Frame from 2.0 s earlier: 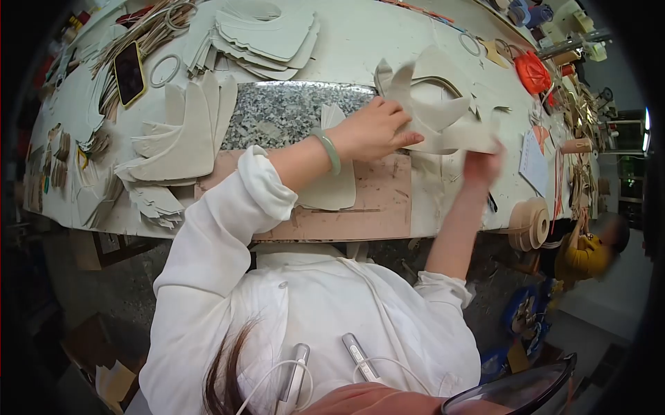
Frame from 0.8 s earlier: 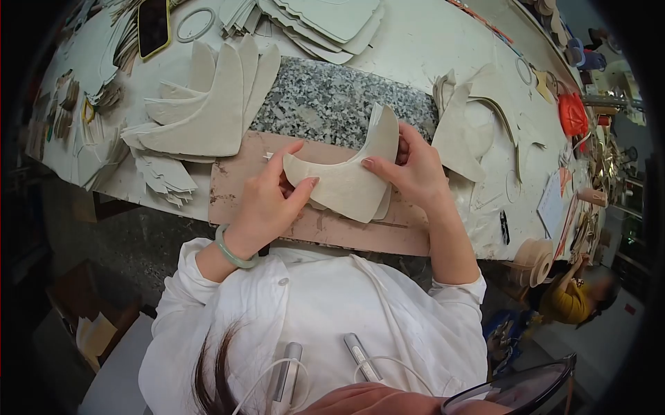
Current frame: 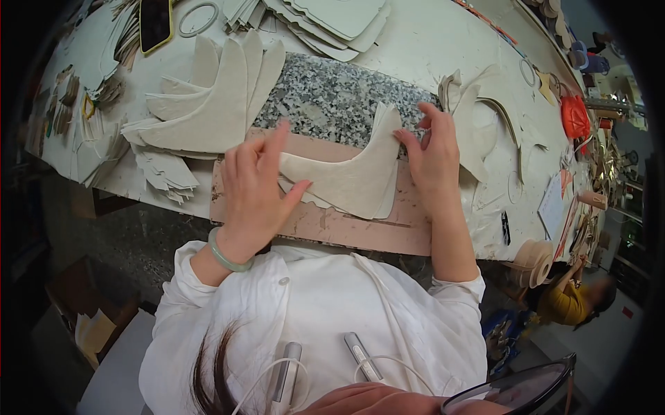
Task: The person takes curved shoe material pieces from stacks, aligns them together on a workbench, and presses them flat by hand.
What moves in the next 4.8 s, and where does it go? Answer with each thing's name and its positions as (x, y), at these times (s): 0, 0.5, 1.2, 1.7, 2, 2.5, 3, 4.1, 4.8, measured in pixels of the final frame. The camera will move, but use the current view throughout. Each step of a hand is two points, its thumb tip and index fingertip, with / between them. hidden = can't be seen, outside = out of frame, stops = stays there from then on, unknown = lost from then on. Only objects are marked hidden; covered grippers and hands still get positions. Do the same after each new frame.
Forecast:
beige curved lining piece: (359, 182) (361, 183) (241, 106) (230, 114) stops
white curved shoe upper piece: (382, 205) (364, 192) hidden hidden hidden hidden hidden hidden hidden
beige curved lining piece: (468, 143) (468, 143) (467, 109) (461, 137) (462, 181) (469, 184) (470, 186) (384, 216) (363, 186)
left hand: (309, 185)/(304, 134) (319, 235)/(323, 189) (240, 108)/(246, 71) (451, 141)/(458, 121) (460, 160)/(474, 140) (475, 164)/(491, 151) (482, 152)/(491, 144) (354, 215)/(362, 185) (311, 191)/(303, 148)
right hand: (398, 142)/(416, 114) (383, 150)/(394, 114) (450, 115)/(468, 109) (451, 162)/(462, 148) (464, 157)/(473, 149) (482, 157)/(482, 153) (492, 166)/(490, 162) (413, 195)/(408, 194) (380, 173)/(387, 155)

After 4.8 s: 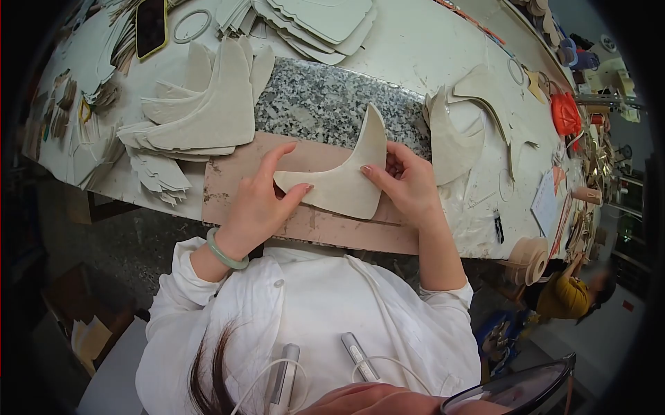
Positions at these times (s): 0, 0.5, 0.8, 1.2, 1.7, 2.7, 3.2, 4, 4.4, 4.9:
beige curved lining piece: (351, 185) (351, 184) (361, 162) (349, 185) (270, 111) (191, 108) stops
white curved shoe upper piece: hidden hidden hidden (349, 188) (269, 114) hidden hidden hidden hidden hidden
beige curved lining piece: (449, 150) (449, 150) (449, 150) (449, 150) (449, 150) (448, 122) (452, 168) (458, 192) (446, 199) (425, 206)
beige curved lining piece: hidden hidden hidden hidden hidden hidden (443, 161) (445, 181) (432, 186) (420, 196)
left hand: (300, 190)/(291, 148) (299, 197)/(292, 156) (321, 238)/(333, 205) (303, 238)/(314, 199) (221, 143)/(231, 101) (380, 157)/(397, 129) (454, 140)/(460, 130) (468, 182)/(483, 167) (462, 173)/(466, 169) (441, 182)/(443, 174)
right hand: (368, 172)/(374, 154) (380, 158)/(388, 136) (345, 215)/(333, 183) (362, 140)/(371, 102) (324, 46)/(332, 23) (438, 135)/(448, 134) (458, 150)/(459, 147) (483, 171)/(485, 164) (469, 176)/(471, 172) (457, 186)/(459, 183)

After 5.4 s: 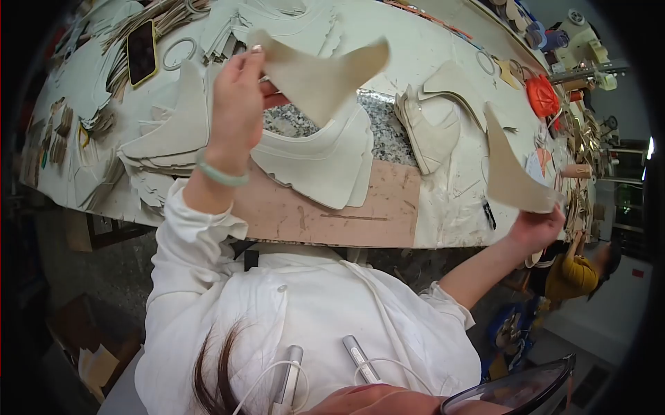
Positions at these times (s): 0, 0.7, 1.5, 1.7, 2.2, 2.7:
beige curved lining piece: (322, 83) (348, 168) (329, 167) stops
beige curved lining piece: (508, 176) (443, 153) stops
left hand: (260, 51)/(272, 54) (299, 170)/(303, 155) (298, 169)/(285, 137) (295, 173)/(281, 136) stops
right hand: (553, 200)/(554, 192) (389, 162)/(372, 151) (345, 158)/(351, 134) (343, 160)/(347, 137) (338, 159)/(358, 154) (348, 141)/(361, 121)

